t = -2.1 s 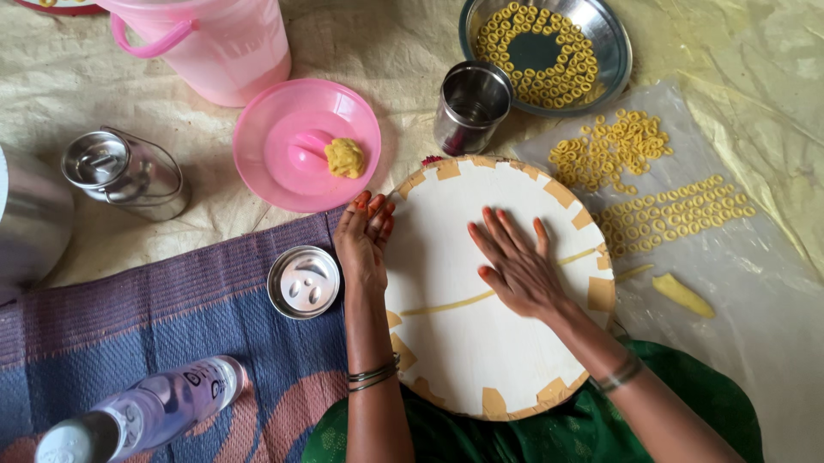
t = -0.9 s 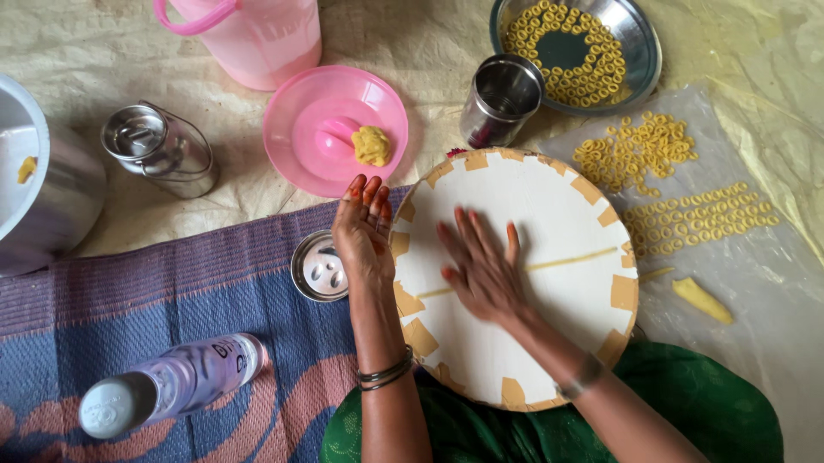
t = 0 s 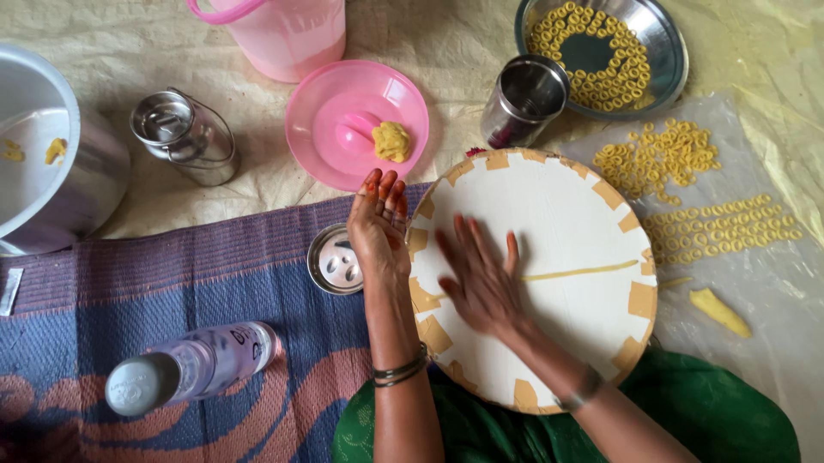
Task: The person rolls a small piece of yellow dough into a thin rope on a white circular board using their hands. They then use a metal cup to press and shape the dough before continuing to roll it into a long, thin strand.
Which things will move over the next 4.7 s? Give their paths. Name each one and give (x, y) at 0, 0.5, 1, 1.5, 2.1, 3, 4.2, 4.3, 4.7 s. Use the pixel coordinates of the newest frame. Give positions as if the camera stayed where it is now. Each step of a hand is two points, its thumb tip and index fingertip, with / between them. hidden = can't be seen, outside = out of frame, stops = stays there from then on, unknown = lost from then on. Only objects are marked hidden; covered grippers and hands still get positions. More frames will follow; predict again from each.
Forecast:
thin yellow dough rope: (528, 278) (520, 274) (516, 255) (526, 291) (514, 250) (514, 240) (528, 281) (534, 294) (513, 246)
left hand: (367, 185)/(379, 171) (364, 187)/(373, 173) (352, 187)/(365, 172) (352, 187)/(364, 172) (349, 190)/(361, 174) (339, 193)/(348, 173) (347, 193)/(355, 175) stops
right hand: (442, 277)/(443, 230) (430, 275)/(431, 226) (414, 225)/(423, 180) (420, 320)/(419, 266) (394, 243)/(395, 197) (426, 207)/(428, 164) (485, 290)/(478, 240) (492, 311)/(482, 257) (465, 202)/(464, 163)

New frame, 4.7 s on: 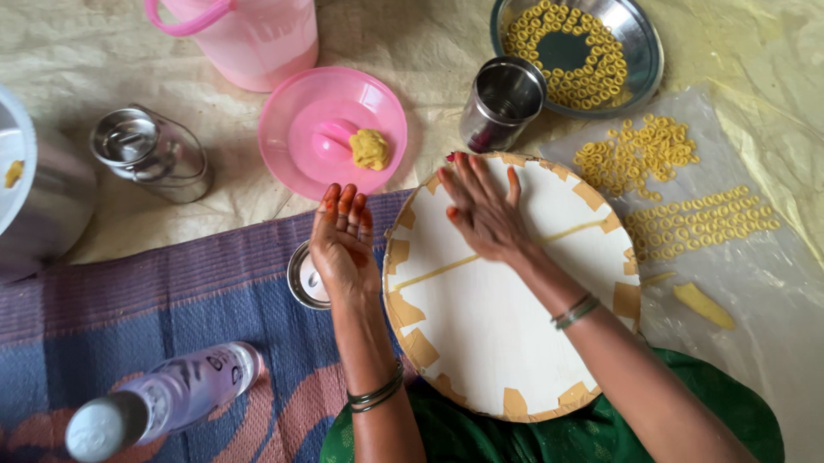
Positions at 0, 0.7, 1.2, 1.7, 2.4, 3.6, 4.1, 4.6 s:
thin yellow dough rope: (498, 251) (514, 298) (511, 264) (516, 284) (523, 311) (511, 263) (520, 313) (512, 265)
left hand: (327, 204)/(336, 187) (333, 205)/(343, 190) (334, 208)/(342, 190) (341, 206)/(349, 190) (404, 205)/(409, 193) (399, 203)/(405, 195) stops
right hand: (447, 208)/(445, 167) (498, 296)/(491, 244) (501, 227)/(498, 187) (516, 260)/(509, 220) (557, 288)/(552, 241) (529, 194)/(533, 157) (568, 276)/(563, 232) (540, 203)/(540, 165)

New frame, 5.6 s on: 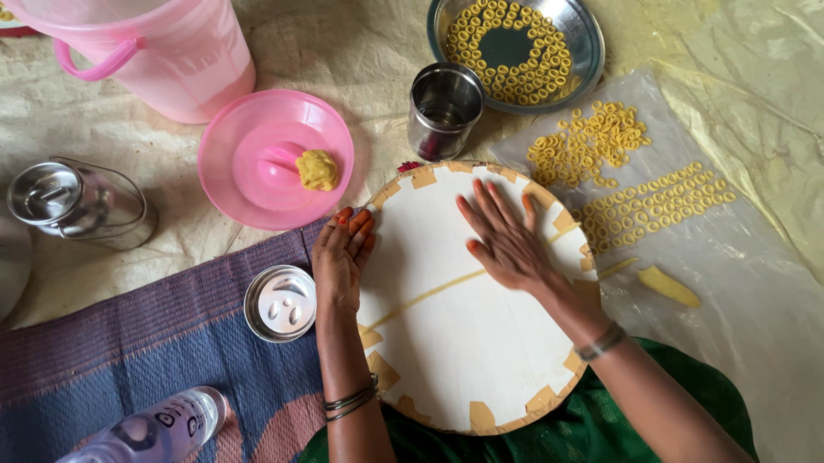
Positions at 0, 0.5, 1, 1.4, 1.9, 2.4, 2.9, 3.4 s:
thin yellow dough rope: (472, 275) (472, 268) (474, 286) (469, 269) (472, 292) (459, 253) (476, 296) (460, 257)
left hand: (341, 221)/(349, 210) (342, 221)/(349, 209) (341, 221)/(349, 210) (307, 226)/(318, 207) (241, 249)/(252, 222) stops
right hand: (467, 242)/(462, 198) (467, 218)/(465, 177) (431, 292)/(422, 243) (420, 238)/(418, 194) (410, 315)/(402, 263) (371, 222)/(370, 176) (397, 334)/(386, 281) (341, 242)/(339, 195)

